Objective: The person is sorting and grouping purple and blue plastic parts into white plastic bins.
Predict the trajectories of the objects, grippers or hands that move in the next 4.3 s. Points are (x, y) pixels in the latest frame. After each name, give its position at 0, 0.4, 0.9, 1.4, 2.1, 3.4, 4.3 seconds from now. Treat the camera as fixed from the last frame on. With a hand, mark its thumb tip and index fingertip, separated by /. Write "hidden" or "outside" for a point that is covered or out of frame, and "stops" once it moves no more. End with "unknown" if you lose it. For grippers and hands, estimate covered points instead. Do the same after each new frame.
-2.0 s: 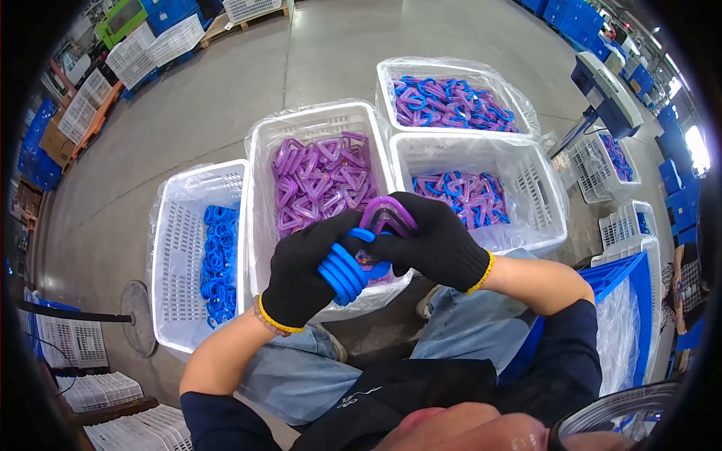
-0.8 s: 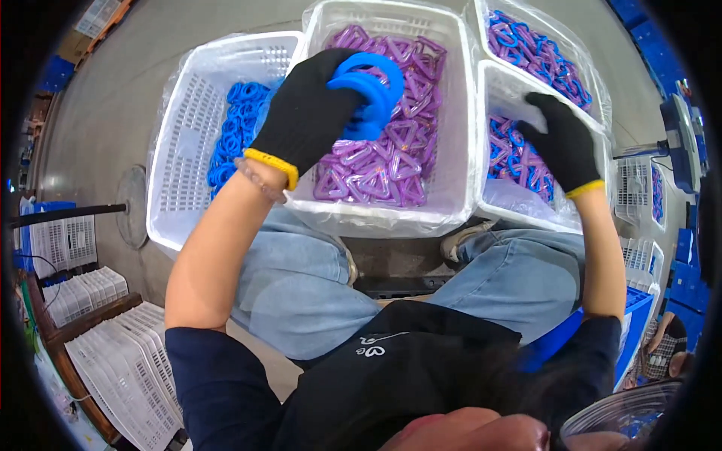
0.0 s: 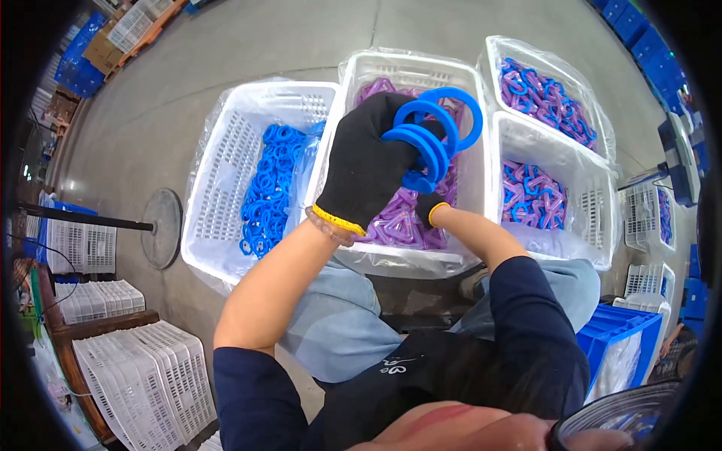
bunch of blue plastic rings: (432, 138) (441, 132) (465, 196) (468, 231) (460, 209) (421, 147) (499, 166)
purple plastic triangle: hidden hidden (522, 137) (532, 181) (521, 223) hidden hidden
left hand: (426, 133)/(427, 114) (442, 137)/(454, 111) (459, 176)/(495, 139) (487, 210)/(481, 194) (482, 184)/(478, 174) (419, 133)/(420, 120) (494, 163)/(494, 128)
right hand: (425, 214)/(425, 209) (427, 218)/(429, 208) (518, 141)/(507, 129) (518, 208)/(514, 166) (524, 215)/(521, 186) (413, 188)/(416, 181) (538, 167)/(528, 155)

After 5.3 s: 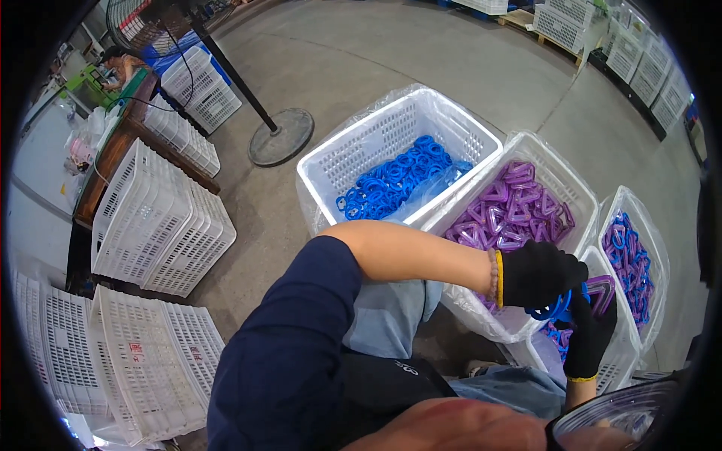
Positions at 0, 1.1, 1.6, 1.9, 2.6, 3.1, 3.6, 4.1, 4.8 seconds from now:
bunch of blue plastic rings: (553, 307) (544, 294) (530, 218) (534, 217) (541, 217) (559, 266) (547, 285) (548, 277) (541, 267)
purple plastic triangle: (598, 294) (560, 300) hidden hidden hidden hidden hidden hidden hidden
purple plastic triangle: hidden hidden hidden hidden hidden (587, 276) (583, 283) (586, 284) (557, 299)
left hand: (559, 289)/(573, 280) (565, 287)/(575, 275) (533, 212)/(537, 211) (529, 219)/(536, 217) (539, 210)/(542, 213) (569, 255)/(551, 251) (560, 271)/(582, 258) (572, 262)/(571, 261) (562, 248)/(570, 238)
right hand: (579, 295)/(588, 278) (577, 291)/(580, 279) (613, 310)/(620, 306) (513, 268)/(517, 266) (479, 265)/(486, 249) (601, 269)/(587, 256) (567, 284)/(571, 269) (569, 292)/(587, 272) (588, 292)/(592, 287)

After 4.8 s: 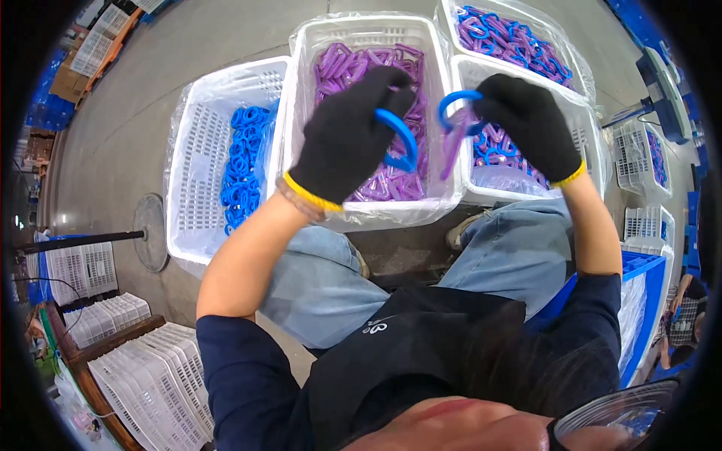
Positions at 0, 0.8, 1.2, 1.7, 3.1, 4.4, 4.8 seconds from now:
bunch of blue plastic rings: (399, 140) (380, 79) (398, 67) (418, 107) hidden hidden hidden
left hand: (403, 100)/(404, 81) (372, 82)/(393, 72) (401, 60)/(403, 53) (409, 89)/(406, 79) (140, 273)/(115, 271) (273, 309)/(286, 257) (182, 282)/(180, 258)
right hand: (482, 109)/(482, 99) (418, 166)/(412, 164) (399, 164)/(404, 148) (452, 91)/(432, 76) (514, 108)/(526, 89) (490, 131)/(501, 115) (497, 132)/(504, 116)

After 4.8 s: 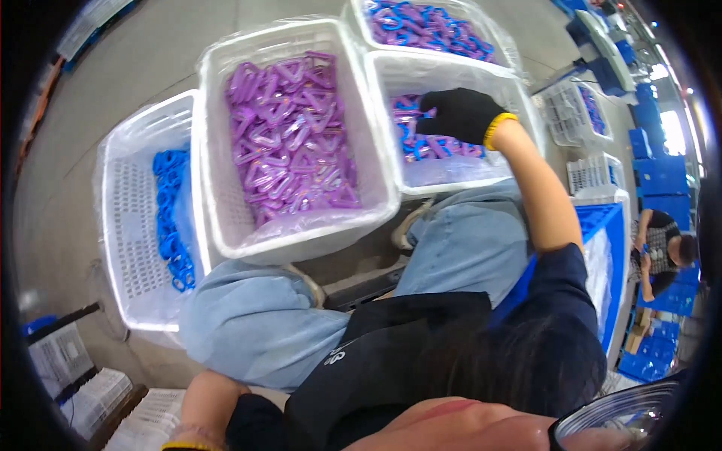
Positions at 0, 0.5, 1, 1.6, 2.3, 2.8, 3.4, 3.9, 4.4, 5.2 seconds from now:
bunch of blue plastic rings: hidden hidden hidden (174, 249) (173, 210) (176, 211) (158, 215) (134, 211) (211, 151) (330, 137)
purple plastic triangle: hidden hidden hidden hidden hidden hidden hidden hidden (348, 116) (426, 54)
left hand: (146, 363)/(136, 339) (124, 231)/(129, 227) (174, 242)/(165, 236) (171, 247)/(170, 243) (171, 210)/(167, 215) (173, 209)/(170, 214) (150, 218)/(144, 210) (123, 204)/(129, 186) (223, 119)/(251, 130) (330, 101)/(353, 102)
right hand: (421, 128)/(426, 109) (431, 135)/(423, 120) (448, 131)/(446, 122) (440, 134)/(436, 126) (428, 134)/(425, 125) (427, 135)/(421, 124) (332, 156)/(322, 145) (272, 179)/(270, 166) (343, 116)/(335, 99) (410, 70)/(408, 67)

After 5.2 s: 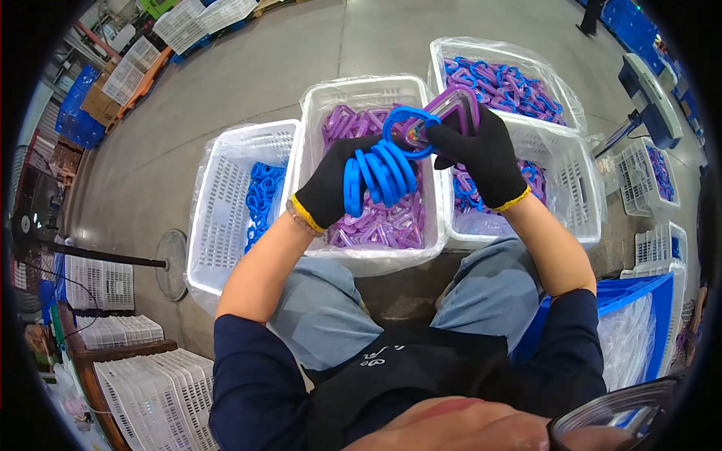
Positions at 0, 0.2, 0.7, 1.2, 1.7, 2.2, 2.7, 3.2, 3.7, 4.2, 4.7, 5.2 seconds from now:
bunch of blue plastic rings: (380, 175) (351, 159) (371, 198) (370, 193) (354, 175) (376, 183) (376, 176) (364, 174) (384, 197) (369, 188) (373, 180) (331, 165)
purple plastic triangle: (448, 116) (443, 120) (422, 146) (407, 203) (475, 155) hidden hidden hidden hidden hidden hidden hidden
purple plastic triangle: hidden hidden hidden hidden hidden hidden hidden (428, 140) (429, 156) (432, 198) (440, 189) hidden
left hand: (381, 149)/(401, 151) (346, 137)/(368, 126) (371, 181)/(382, 165) (356, 159)/(375, 158) (342, 148)/(362, 150) (361, 172)/(375, 168) (365, 164)/(378, 150) (343, 146)/(366, 132) (382, 185)/(391, 154) (365, 164)/(388, 151) (355, 154)/(373, 155) (317, 159)/(329, 142)
right hand: (432, 129)/(437, 127) (424, 143)/(436, 139) (405, 172)/(413, 155) (429, 172)/(419, 154) (491, 136)/(500, 131) (386, 239)/(368, 216) (382, 238)/(378, 226) (413, 147)/(411, 143) (415, 175)/(415, 154) (427, 197)/(421, 164) (464, 154)/(463, 141) (404, 192)/(399, 176)

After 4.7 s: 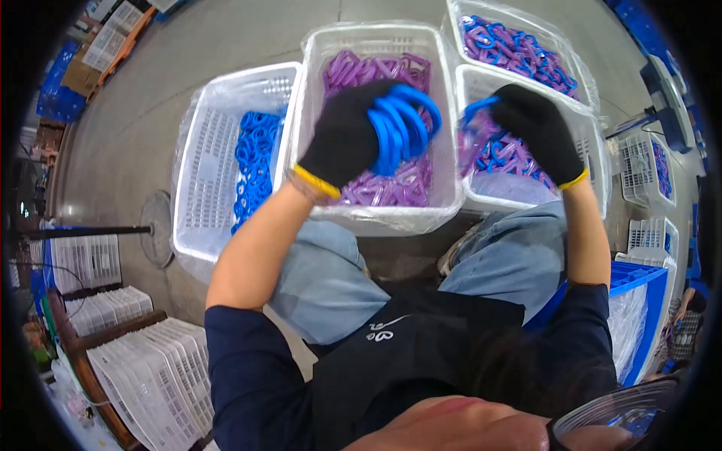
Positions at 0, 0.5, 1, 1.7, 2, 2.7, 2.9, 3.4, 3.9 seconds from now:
bunch of blue plastic rings: (402, 127) (353, 106) (343, 116) (389, 125) (416, 148) (428, 156) (428, 156) (429, 161) (402, 126)
purple plastic triangle: hidden hidden hidden (436, 122) (459, 111) (469, 113) (473, 113) (477, 120) (436, 141)
left hand: (384, 96)/(402, 99) (336, 99)/(352, 81) (340, 99)/(357, 74) (382, 109)/(397, 83) (423, 132)/(436, 90) (424, 146)/(435, 105) (425, 145)/(434, 106) (434, 150)/(443, 108) (400, 94)/(417, 81)
right hand: (501, 112)/(497, 98) (413, 145)/(408, 128) (384, 163)/(384, 159) (423, 116)/(412, 103) (439, 128)/(435, 104) (453, 130)/(454, 112) (458, 132)/(459, 113) (455, 138)/(461, 123) (467, 156)/(461, 128)

